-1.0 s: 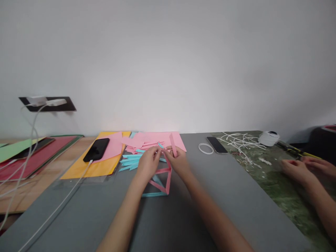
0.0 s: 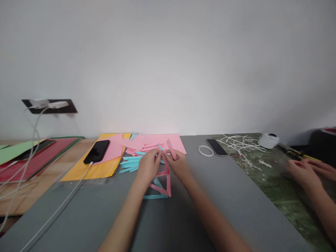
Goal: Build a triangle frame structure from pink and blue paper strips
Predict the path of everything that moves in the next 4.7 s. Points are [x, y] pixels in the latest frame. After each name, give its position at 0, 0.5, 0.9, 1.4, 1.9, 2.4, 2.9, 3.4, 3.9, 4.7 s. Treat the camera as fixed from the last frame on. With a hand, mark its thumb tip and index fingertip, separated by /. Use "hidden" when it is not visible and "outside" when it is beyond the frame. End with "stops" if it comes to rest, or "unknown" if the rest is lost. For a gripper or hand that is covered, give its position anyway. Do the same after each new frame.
pink and blue paper triangle frame: [159, 180] [159, 181] [158, 181] [160, 180] [160, 180] [158, 180] [165, 181] [167, 175] stops
folded pink paper strip: [172, 150] [173, 151] [170, 153] [174, 150] [174, 150] [171, 152] [176, 146] [174, 146] [180, 143] [177, 144]
left hand: [161, 154]/[163, 155] [163, 155]/[164, 156] [162, 154]/[163, 157] [162, 154]/[164, 157] [163, 154]/[165, 156] [163, 155]/[165, 157] [163, 155]/[168, 149] [162, 152]/[163, 152] [164, 155]/[163, 159] [165, 154]/[163, 160]
right hand: [165, 154]/[164, 153] [165, 154]/[164, 155] [165, 155]/[163, 158] [166, 153]/[164, 155] [167, 153]/[165, 154] [165, 153]/[163, 154] [166, 153]/[162, 152] [166, 152]/[163, 153] [170, 155]/[170, 155] [168, 155]/[170, 157]

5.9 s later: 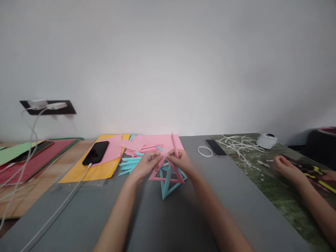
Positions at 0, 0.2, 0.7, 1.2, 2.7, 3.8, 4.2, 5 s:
folded pink paper strip: [175, 146] [174, 146] [171, 147] [171, 149] [174, 155] [172, 155] [171, 150] [171, 147]

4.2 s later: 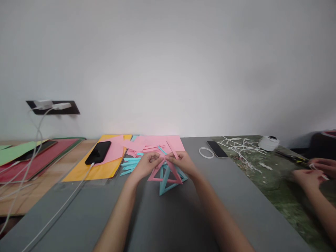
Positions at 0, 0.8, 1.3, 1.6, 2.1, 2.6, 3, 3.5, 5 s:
pink and blue paper triangle frame: [167, 175] [168, 176] [168, 176] [169, 176] [169, 177] [170, 176] [169, 177] [167, 173] [160, 177]
folded pink paper strip: [173, 150] [173, 148] [174, 147] [174, 146] [176, 144] [176, 144] [177, 144] [176, 144] [171, 152]
left hand: [165, 158]/[162, 162] [166, 158]/[164, 165] [167, 159]/[165, 165] [167, 156]/[165, 156] [167, 154]/[167, 151] stops

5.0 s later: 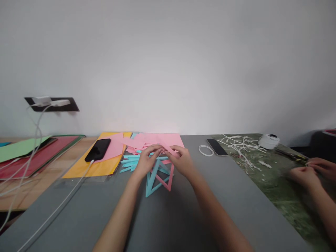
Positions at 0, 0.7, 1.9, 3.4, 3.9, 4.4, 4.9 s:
folded pink paper strip: [170, 150] [170, 156] [182, 148] [174, 155] [171, 152] stops
right hand: [165, 151]/[164, 152] [169, 147]/[166, 152] [173, 146]/[173, 152] [169, 151]/[170, 153] [168, 151]/[167, 152] [169, 152]/[172, 147] [169, 152]/[172, 147]

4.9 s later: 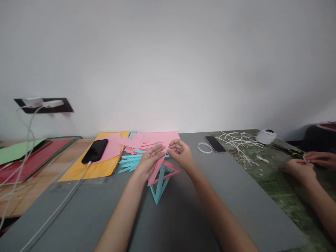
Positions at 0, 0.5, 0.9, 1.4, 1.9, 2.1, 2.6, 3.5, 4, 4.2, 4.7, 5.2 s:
folded pink paper strip: [171, 151] [176, 164] [179, 168] [172, 152] [171, 150] [171, 150] [174, 157] [181, 168] [181, 173] stops
right hand: [167, 151]/[171, 146] [166, 153]/[170, 148] [169, 152]/[174, 149] [171, 152]/[175, 148] [169, 151]/[176, 147] [169, 151]/[176, 147] [170, 151]/[177, 146] [169, 151]/[178, 148] [170, 154]/[173, 149] [170, 153]/[175, 148] [171, 153]/[180, 148] [171, 152]/[176, 148]

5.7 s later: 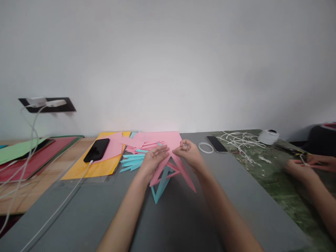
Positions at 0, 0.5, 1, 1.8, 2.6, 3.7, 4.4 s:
folded pink paper strip: [184, 172] [185, 171] [182, 170] [182, 169] [180, 167] [172, 169] [165, 171]
left hand: [169, 154]/[167, 147] [169, 154]/[167, 146] [169, 153]/[167, 145] [168, 152]/[166, 145] [168, 152]/[165, 144] [163, 148]/[165, 148] [166, 149]/[165, 145]
right hand: [173, 151]/[182, 147] [174, 150]/[184, 146] [173, 150]/[183, 145] [173, 150]/[183, 145] [171, 149]/[181, 146] [168, 150]/[176, 147] [167, 150]/[171, 147]

